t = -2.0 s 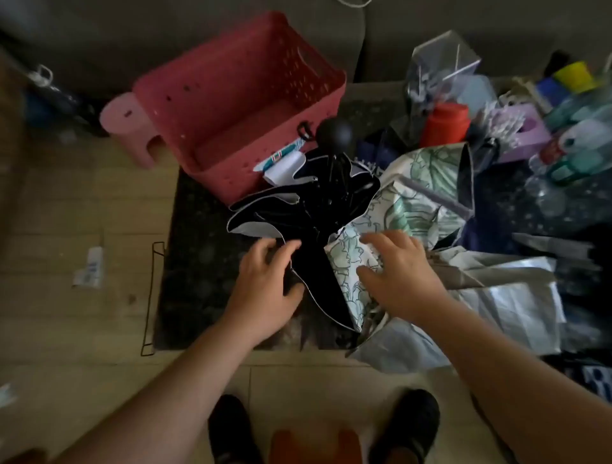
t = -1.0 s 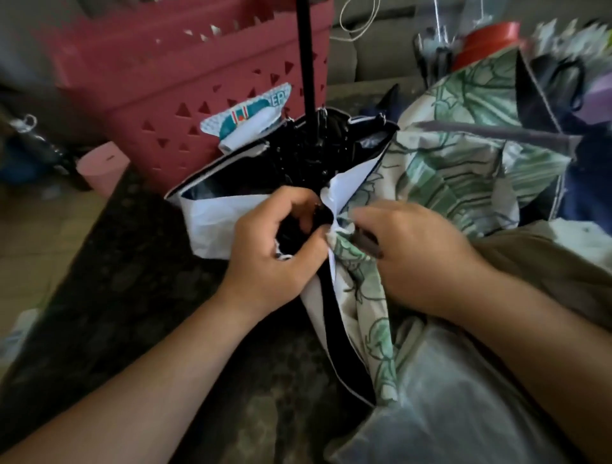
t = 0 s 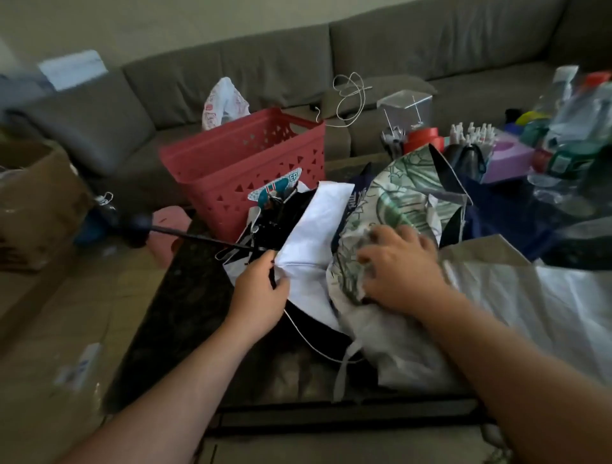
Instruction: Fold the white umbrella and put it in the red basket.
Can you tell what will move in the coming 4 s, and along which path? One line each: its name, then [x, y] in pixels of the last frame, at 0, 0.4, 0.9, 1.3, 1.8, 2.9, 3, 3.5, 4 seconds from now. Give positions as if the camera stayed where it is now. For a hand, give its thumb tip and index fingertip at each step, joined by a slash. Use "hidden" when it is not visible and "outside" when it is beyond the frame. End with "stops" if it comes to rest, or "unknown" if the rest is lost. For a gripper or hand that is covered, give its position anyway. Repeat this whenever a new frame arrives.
white umbrella with black lining: [298, 247] [287, 268] [257, 275] [266, 260] [259, 266] [271, 267] stops
green leaf-patterned umbrella: [402, 218] [394, 231] [383, 221] [379, 213] [379, 213] [345, 230] [273, 289] stops
silver-grey umbrella: [497, 311] [497, 311] [497, 311] [497, 311] [497, 311] [512, 353] [542, 351] [557, 358] [422, 152]
left hand: [286, 274]/[284, 256] [287, 304]/[277, 282] [274, 257]/[268, 239] [282, 302]/[273, 250] [274, 298]/[266, 263] [439, 405]/[474, 345] [462, 404]/[511, 343] [504, 377]/[521, 303] [438, 181]/[413, 116]
right hand: [362, 274]/[355, 259] [358, 273]/[359, 264] [342, 280]/[355, 269] [308, 278]/[280, 235] [301, 289]/[278, 255] [397, 253]/[387, 237] [454, 268]/[447, 244] [488, 334]/[477, 273] [424, 196]/[432, 105]

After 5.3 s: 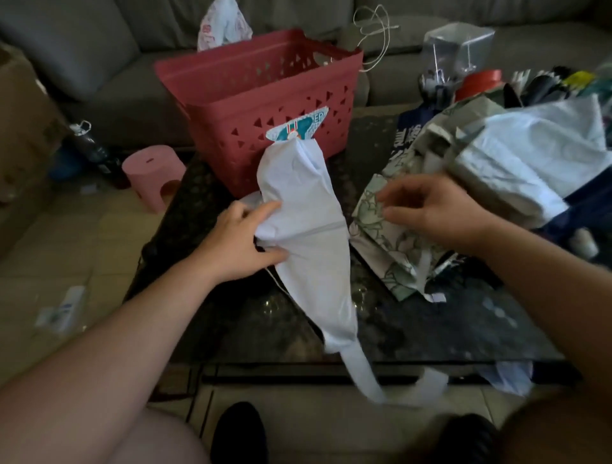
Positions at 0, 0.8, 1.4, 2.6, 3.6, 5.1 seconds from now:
white umbrella with black lining: [304, 230] [312, 247] [299, 231] [305, 235] [292, 247] [235, 187]
left hand: [285, 255]/[277, 206] [373, 312]/[372, 314] [336, 248]/[349, 264] [292, 252]/[279, 210] [286, 235]/[301, 205] [237, 209]/[233, 187]
right hand: [380, 213]/[376, 202] [377, 263]/[367, 257] [353, 275]/[330, 250] [370, 214]/[359, 201] [295, 252]/[298, 212] [310, 237]/[306, 233]

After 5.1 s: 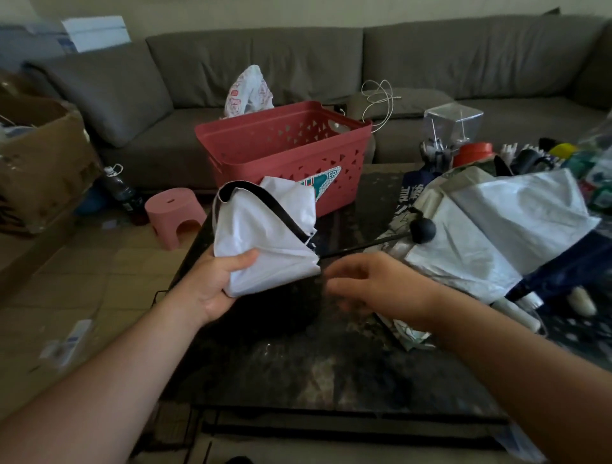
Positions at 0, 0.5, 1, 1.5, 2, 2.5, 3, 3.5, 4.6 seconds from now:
white umbrella with black lining: [270, 241] [267, 269] [284, 263] [277, 266] [271, 274] [275, 277] [289, 293] [282, 280] [283, 310]
left hand: [260, 255]/[256, 234] [263, 278]/[252, 263] [267, 258]/[265, 250] [255, 243]/[253, 229] [277, 227]/[237, 181] [297, 220]/[270, 180] [337, 213]/[302, 209] [280, 251]/[267, 227] [269, 319]/[261, 313]
right hand: [326, 284]/[322, 280] [343, 301]/[330, 271] [337, 282]/[337, 274] [342, 262]/[335, 250] [271, 260]/[266, 257] [303, 249]/[288, 231] [287, 244]/[299, 211] [301, 251]/[304, 245] [311, 376]/[321, 378]

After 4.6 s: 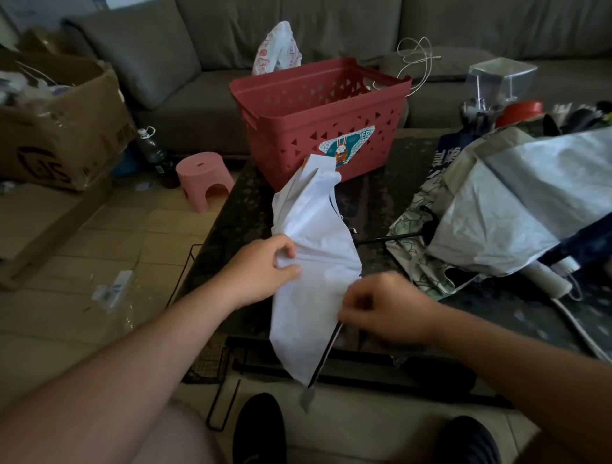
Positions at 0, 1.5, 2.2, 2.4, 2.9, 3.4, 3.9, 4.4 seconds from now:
left hand: [301, 267]/[294, 260] [305, 197]/[308, 197] [300, 166]/[296, 173] [302, 171]/[296, 177] [279, 163]/[288, 166] [286, 164]/[288, 167] [301, 177]/[298, 169] [300, 246]/[304, 232]
right hand: [340, 316]/[349, 319] [329, 214]/[337, 208] [322, 187]/[325, 171] [324, 179]/[323, 167] [332, 173]/[331, 180] [333, 169]/[333, 169] [317, 205]/[326, 145] [316, 244]/[310, 205]

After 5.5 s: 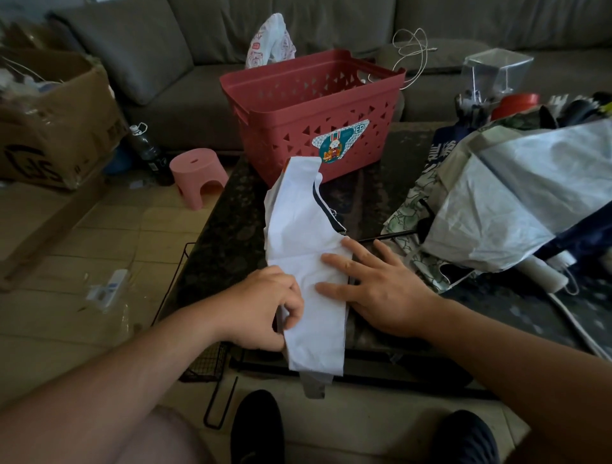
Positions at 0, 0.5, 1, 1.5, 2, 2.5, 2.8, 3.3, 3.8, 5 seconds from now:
left hand: [283, 336]/[281, 327] [300, 346]/[298, 328] [273, 221]/[269, 214] [298, 196]/[297, 201] [300, 175]/[298, 183] [284, 181]/[289, 170] [294, 178]/[284, 155] [287, 180]/[283, 166] [291, 253]/[295, 237] [291, 232]/[297, 230]
right hand: [349, 302]/[321, 287] [309, 325]/[312, 260] [328, 270]/[322, 240] [330, 222]/[335, 198] [324, 201]/[333, 181] [318, 177]/[323, 174] [318, 182]/[330, 171] [313, 224]/[310, 206] [318, 212]/[321, 220] [314, 239]/[316, 227]

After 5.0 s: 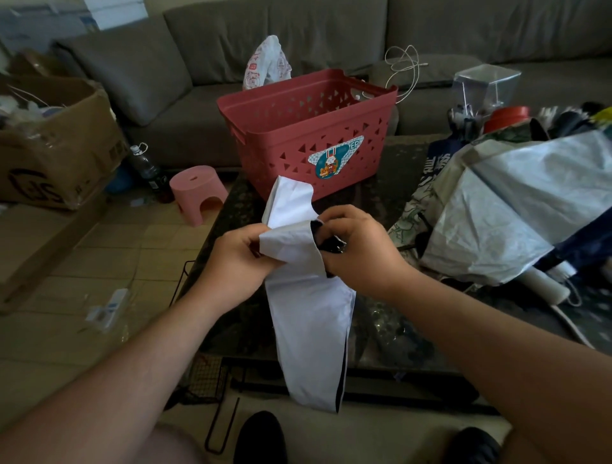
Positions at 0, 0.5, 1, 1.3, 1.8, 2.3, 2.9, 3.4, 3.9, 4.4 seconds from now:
white umbrella with black lining: [306, 276] [308, 273] [309, 274] [309, 275] [308, 275] [300, 277] [303, 266] [299, 262] [304, 261] [304, 264]
left hand: [289, 251]/[294, 250] [286, 242]/[290, 230] [288, 228]/[287, 211] [283, 227]/[286, 214] [289, 221]/[279, 215] [278, 225]/[285, 251] [303, 340]/[295, 309] [293, 209]/[280, 208] [283, 214]/[297, 193] [263, 237]/[296, 205]
right hand: [312, 257]/[313, 245] [320, 238]/[335, 237] [317, 241]/[322, 216] [325, 234]/[331, 231] [333, 235]/[323, 214] [332, 281]/[316, 278] [311, 314]/[315, 308] [302, 306]/[301, 259] [362, 235]/[349, 206] [322, 247]/[316, 224]

